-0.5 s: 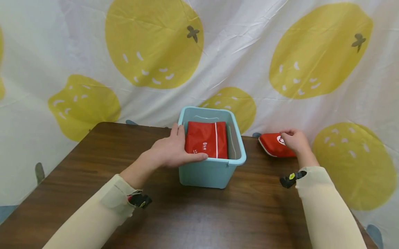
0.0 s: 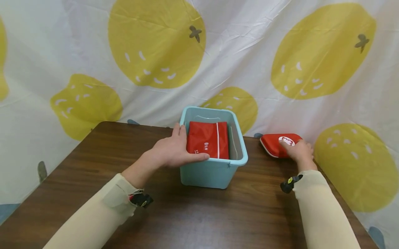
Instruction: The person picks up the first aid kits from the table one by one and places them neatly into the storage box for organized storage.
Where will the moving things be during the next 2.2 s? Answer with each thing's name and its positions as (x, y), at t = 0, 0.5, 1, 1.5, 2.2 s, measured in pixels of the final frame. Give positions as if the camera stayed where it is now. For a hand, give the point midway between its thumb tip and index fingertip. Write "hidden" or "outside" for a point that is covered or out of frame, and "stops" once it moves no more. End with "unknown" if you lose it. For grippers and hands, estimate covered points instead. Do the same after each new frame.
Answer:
red hard-shell first aid kit with white round emblem: (282, 145) (281, 146) (278, 150) (272, 155) (267, 162)
right hand: (288, 141) (284, 145) (280, 148) (276, 152) (272, 158)

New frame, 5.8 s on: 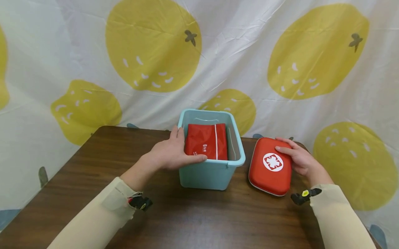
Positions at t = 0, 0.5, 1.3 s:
red hard-shell first aid kit with white round emblem: (271, 166) (273, 162) (275, 155)
right hand: (274, 142) (275, 136) (277, 128)

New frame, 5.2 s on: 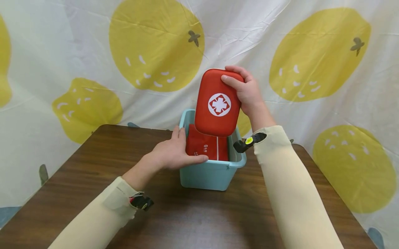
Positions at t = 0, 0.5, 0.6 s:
red hard-shell first aid kit with white round emblem: (219, 102) (213, 111) (212, 113)
right hand: (225, 74) (219, 85) (217, 87)

